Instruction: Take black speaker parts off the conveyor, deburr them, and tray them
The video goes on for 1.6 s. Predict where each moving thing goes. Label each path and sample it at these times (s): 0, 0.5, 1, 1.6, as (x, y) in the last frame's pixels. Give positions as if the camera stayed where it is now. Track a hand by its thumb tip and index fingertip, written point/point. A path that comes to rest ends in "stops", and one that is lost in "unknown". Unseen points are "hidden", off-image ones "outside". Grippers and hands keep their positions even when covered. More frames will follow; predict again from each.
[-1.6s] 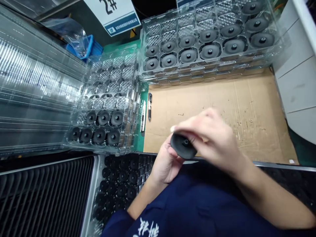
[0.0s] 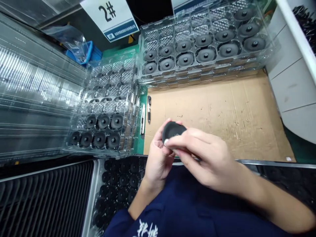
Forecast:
black oval speaker part: (173, 132) (182, 143) (185, 142) (171, 131)
white wedge-shaped sponge: (167, 142) (185, 131) (176, 120) (172, 131)
left hand: (178, 145)/(171, 122) (176, 151)/(179, 126) (177, 151)/(181, 128) (185, 144)/(167, 123)
right hand: (180, 151)/(167, 147) (196, 141)/(186, 135) (193, 128)/(179, 127) (186, 133)/(176, 124)

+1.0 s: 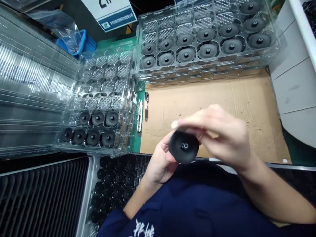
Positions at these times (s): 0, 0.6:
black oval speaker part: (184, 146) (170, 134)
white wedge-shaped sponge: (175, 124) (171, 135)
left hand: (175, 157)/(180, 131) (184, 148)/(166, 125)
right hand: (193, 134)/(178, 131) (185, 138)/(176, 128)

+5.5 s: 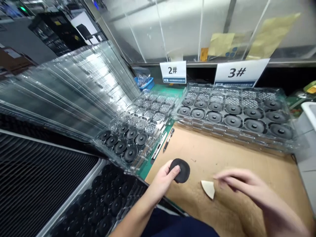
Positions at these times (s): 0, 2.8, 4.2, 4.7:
black oval speaker part: (180, 170) (252, 100) stops
black oval speaker part: hidden hidden outside (199, 212)

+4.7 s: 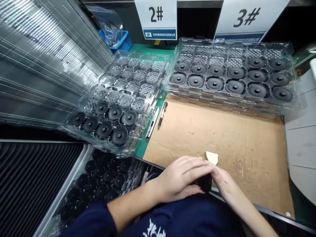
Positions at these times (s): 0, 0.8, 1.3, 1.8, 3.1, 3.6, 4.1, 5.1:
black oval speaker part: (204, 182) (185, 136) (186, 136) (186, 137) (200, 163) (204, 171) (197, 171) (194, 151)
white wedge-shaped sponge: (212, 157) (202, 140) (192, 142) (190, 145) (211, 145) (217, 156) (195, 154) (215, 151)
left hand: (204, 196)/(216, 172) (184, 139)/(181, 130) (186, 140)/(181, 131) (186, 140)/(182, 131) (207, 169)/(201, 147) (207, 174)/(205, 158) (199, 162)/(197, 150) (191, 155)/(189, 139)
right hand: (208, 170)/(193, 162) (202, 144)/(199, 140) (192, 142)/(189, 141) (193, 141)/(189, 140) (216, 163)/(205, 154) (219, 160)/(204, 157) (209, 152)/(196, 148) (214, 154)/(211, 143)

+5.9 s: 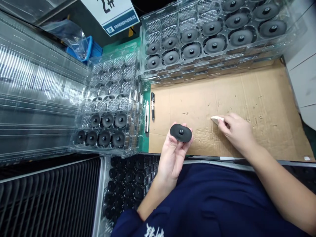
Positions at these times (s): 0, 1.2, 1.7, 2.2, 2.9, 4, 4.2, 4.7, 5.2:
black oval speaker part: (181, 133) (175, 136) (186, 139) (185, 138) (183, 137) (193, 137) (191, 145) (190, 148) (189, 150)
white wedge-shaped sponge: (217, 120) (173, 149) (195, 140) (172, 141) (213, 125) (188, 146) (193, 163) (188, 128) (172, 133)
left hand: (173, 134)/(176, 124) (182, 142)/(174, 125) (186, 144)/(178, 126) unknown
right hand: (217, 122)/(215, 118) (181, 142)/(170, 141) (200, 143)/(191, 141) (192, 139)/(179, 137) (213, 127)/(209, 121) (198, 165)/(186, 153) (198, 168)/(183, 161) (204, 151)/(188, 144) (193, 142)/(176, 137)

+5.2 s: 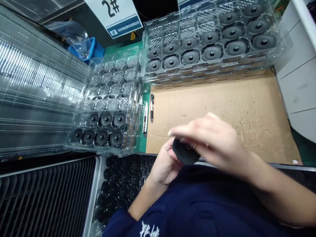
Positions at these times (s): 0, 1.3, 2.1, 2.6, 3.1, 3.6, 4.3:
black oval speaker part: (186, 151) (179, 136) (173, 142) (190, 146) (191, 155) (188, 144) (191, 140)
white wedge-shaped sponge: (171, 133) (197, 127) (202, 126) stops
left hand: (176, 139)/(186, 132) (172, 142)/(175, 122) (158, 144)/(167, 121) (203, 164)/(172, 123) (203, 175)/(181, 121) (201, 162)/(174, 120) (199, 155)/(187, 128)
right hand: (189, 141)/(174, 137) (206, 131)/(197, 120) (205, 136)/(199, 131) (208, 144)/(209, 136) (201, 160)/(210, 154) (210, 148)/(211, 143) (204, 146)/(210, 148)

